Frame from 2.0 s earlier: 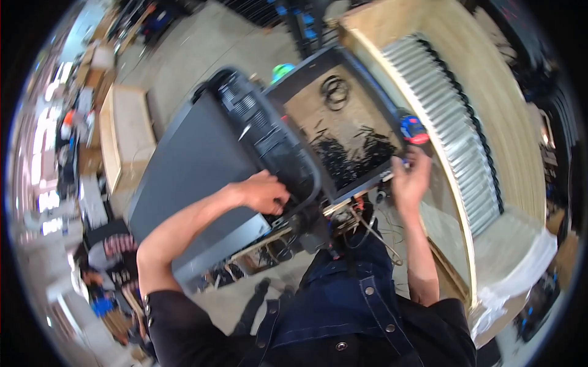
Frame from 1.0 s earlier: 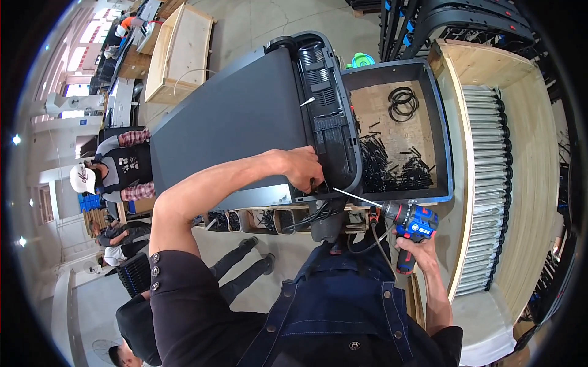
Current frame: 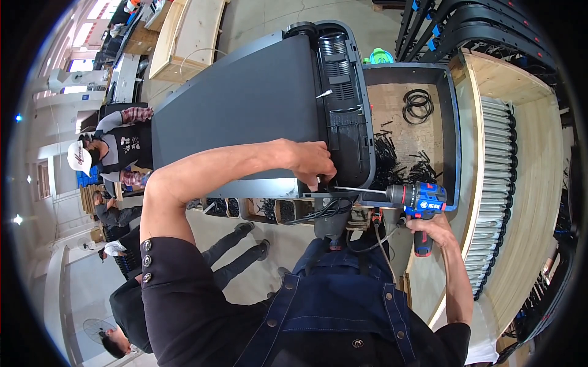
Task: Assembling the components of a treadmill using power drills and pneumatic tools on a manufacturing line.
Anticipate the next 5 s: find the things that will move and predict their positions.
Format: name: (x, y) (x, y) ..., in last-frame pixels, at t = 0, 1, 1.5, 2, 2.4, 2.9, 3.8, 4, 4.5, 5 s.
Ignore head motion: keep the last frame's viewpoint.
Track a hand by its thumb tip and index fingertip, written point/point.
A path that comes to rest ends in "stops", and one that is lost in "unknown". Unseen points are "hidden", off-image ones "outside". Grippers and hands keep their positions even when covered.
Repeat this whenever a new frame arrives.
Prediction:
blue and red cordless drill with long bit: (423, 202) (440, 191) (465, 175) stops
left hand: (312, 188)/(318, 182) (249, 176)/(239, 166) (251, 172)/(243, 162) (258, 178)/(246, 168) (212, 186)/(204, 174) (192, 181)/(184, 175) (192, 180)/(185, 173) (192, 177)/(185, 169) (200, 187)/(189, 173) (202, 201)/(201, 194)
right hand: (410, 224)/(411, 215) (428, 211)/(431, 188) (451, 182)/(461, 177) (428, 219)/(442, 208) (287, 216)/(293, 210) (316, 171)/(320, 172) (280, 169)/(278, 170) (287, 166)/(283, 164) (299, 157)/(295, 153) (273, 183)/(269, 181)

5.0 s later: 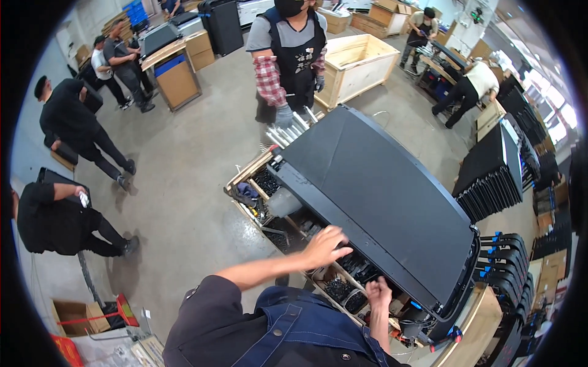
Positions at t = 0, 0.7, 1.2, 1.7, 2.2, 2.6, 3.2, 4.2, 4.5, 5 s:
black treadmill deck: (386, 202) (386, 202) (386, 202) (386, 202) (386, 202) (386, 202) (386, 202) (442, 225) (421, 208) (400, 246)
small black bracket: hidden hidden hidden hidden hidden hidden hidden (389, 284) (393, 282) (400, 279)
left hand: (348, 252)/(345, 243) (293, 217)/(301, 222) (304, 204)/(307, 223) (302, 199)/(307, 219) (309, 200)/(313, 218) (291, 213)/(298, 228) (356, 268)/(349, 274) (424, 131)/(449, 107) (469, 130)/(453, 105) (413, 170)/(400, 163)
right hand: (381, 281)/(380, 277) (370, 239)/(367, 221) (360, 203)/(354, 182) (318, 184)/(312, 163) (371, 204)/(364, 184) (304, 170)/(304, 155) (346, 284)/(349, 276) (403, 282)/(402, 278) (396, 249)/(396, 243) (385, 300)/(386, 293)

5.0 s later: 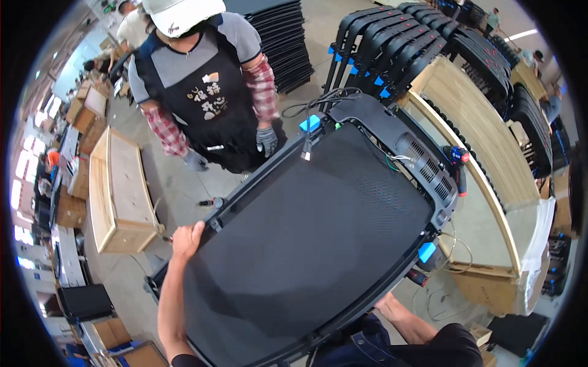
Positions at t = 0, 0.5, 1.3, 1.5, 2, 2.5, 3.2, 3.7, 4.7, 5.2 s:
black treadmill deck: (308, 234) (289, 237) (282, 249) stops
blue and red cordless drill with short bit: (416, 276) (406, 270) (394, 263) (396, 277) (427, 282) (424, 284) (436, 286) (449, 267) (468, 245) (470, 242)
small black bracket: (344, 302) (341, 299) (341, 230) (341, 230) (341, 230) (341, 230) (341, 230) (341, 230) (351, 243) (392, 266)
small black screw: hidden hidden hidden hidden hidden (368, 301) (387, 303) (390, 272) (419, 239) (422, 236)
left hand: (202, 225)/(196, 233) (243, 303)/(229, 291) (372, 305)/(368, 304) (366, 300)/(363, 297) (365, 301)/(362, 298) (364, 305)/(361, 300) (376, 309)/(377, 305) (366, 273)/(365, 263) (353, 249)/(350, 245) (384, 271)/(380, 277)
right hand: (373, 273)/(363, 270) (350, 308)/(344, 298) (405, 271)/(400, 251) (407, 280)/(401, 257) (440, 293)/(429, 287) (431, 293)/(424, 288) (438, 292)/(429, 285) (436, 285)/(430, 277) (453, 266)/(448, 254) (457, 262)/(450, 249)

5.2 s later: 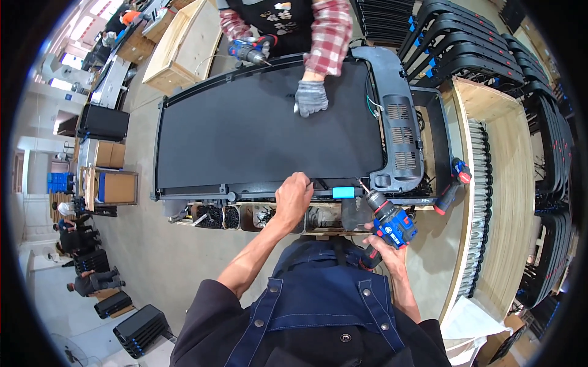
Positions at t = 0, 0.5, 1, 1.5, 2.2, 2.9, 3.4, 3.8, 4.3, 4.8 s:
blue and red cordless drill with short bit: (393, 225) (379, 206) (360, 185) (355, 191) (354, 181) (365, 231) (353, 239) (342, 234) (346, 235) (367, 229)
small black bracket: (319, 183) (328, 180) (329, 180) (331, 186) (328, 183) stops
small black screw: hidden hidden hidden hidden hidden hidden (296, 222) (306, 221) (308, 220) (327, 211)
left hand: (312, 184)/(304, 185) (325, 177)/(321, 172) (325, 175)/(323, 172) (329, 177)/(326, 176) (312, 221)/(310, 217) (300, 226)/(299, 224) (301, 225)/(302, 222) (298, 221)/(304, 217) (299, 217)/(306, 216) (314, 211)/(322, 212)
right hand: (372, 238)/(376, 221) (375, 227)/(374, 214) (370, 206)/(376, 198) (362, 204)/(364, 188) (373, 193)/(368, 181) (372, 243)/(367, 223) (356, 253)/(359, 238) (341, 251)/(344, 237) (342, 250)/(346, 241) (356, 248)/(358, 237)

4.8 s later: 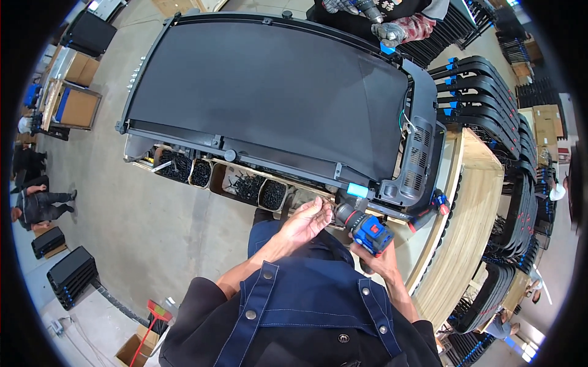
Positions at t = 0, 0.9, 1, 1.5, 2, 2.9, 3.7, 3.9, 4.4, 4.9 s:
black treadmill deck: (276, 96) (276, 96) (276, 96) (276, 96) (276, 96) (276, 96) (289, 91) (257, 88) (129, 126) (82, 163)
blue and red cordless drill with short bit: (370, 232) (383, 220) (383, 213) (378, 207) (387, 198) (318, 214) (311, 210) hidden hidden hidden
left hand: (316, 198)/(324, 202) (338, 193)/(349, 201) (342, 192)/(352, 201) (341, 187)/(349, 199) (374, 185)/(373, 174) (237, 171)/(246, 156) (218, 154)/(222, 143) (185, 160)/(191, 136) (64, 257)/(40, 221) unknown
right hand: (352, 247)/(356, 236) (365, 237)/(372, 220) (368, 230)/(376, 212) (371, 218)/(376, 203) (382, 211)/(382, 204) (310, 224)/(330, 218) (296, 148)/(286, 138) (300, 158)/(292, 144) (190, 89)/(173, 98) (107, 122)/(100, 135)

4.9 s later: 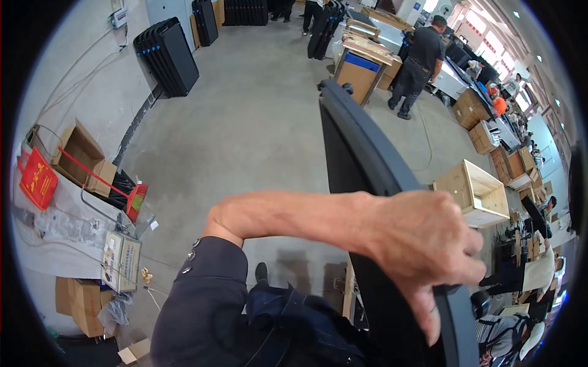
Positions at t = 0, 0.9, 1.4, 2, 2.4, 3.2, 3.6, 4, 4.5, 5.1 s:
black treadmill deck: (400, 248) (342, 96) (264, 48) (209, 34) (191, 33) (177, 39) (178, 43) hidden hidden hidden
left hand: (416, 331)/(448, 261) (282, 66)/(293, 73) (239, 37)/(242, 39) (183, 49)/(188, 49) (176, 50)/(176, 51) (163, 56)/(164, 58) (188, 67)/(189, 69) (210, 112)/(210, 119) (225, 125)/(225, 125) (256, 245)/(254, 245)
right hand: (423, 270)/(415, 263) (389, 118)/(378, 112) (287, 35)/(279, 36) (233, 20)/(231, 22) (201, 27)/(201, 31) (194, 34)/(193, 36) (138, 49)/(140, 48) (115, 82)/(117, 81) (129, 200)/(132, 202) (174, 270)/(171, 266)

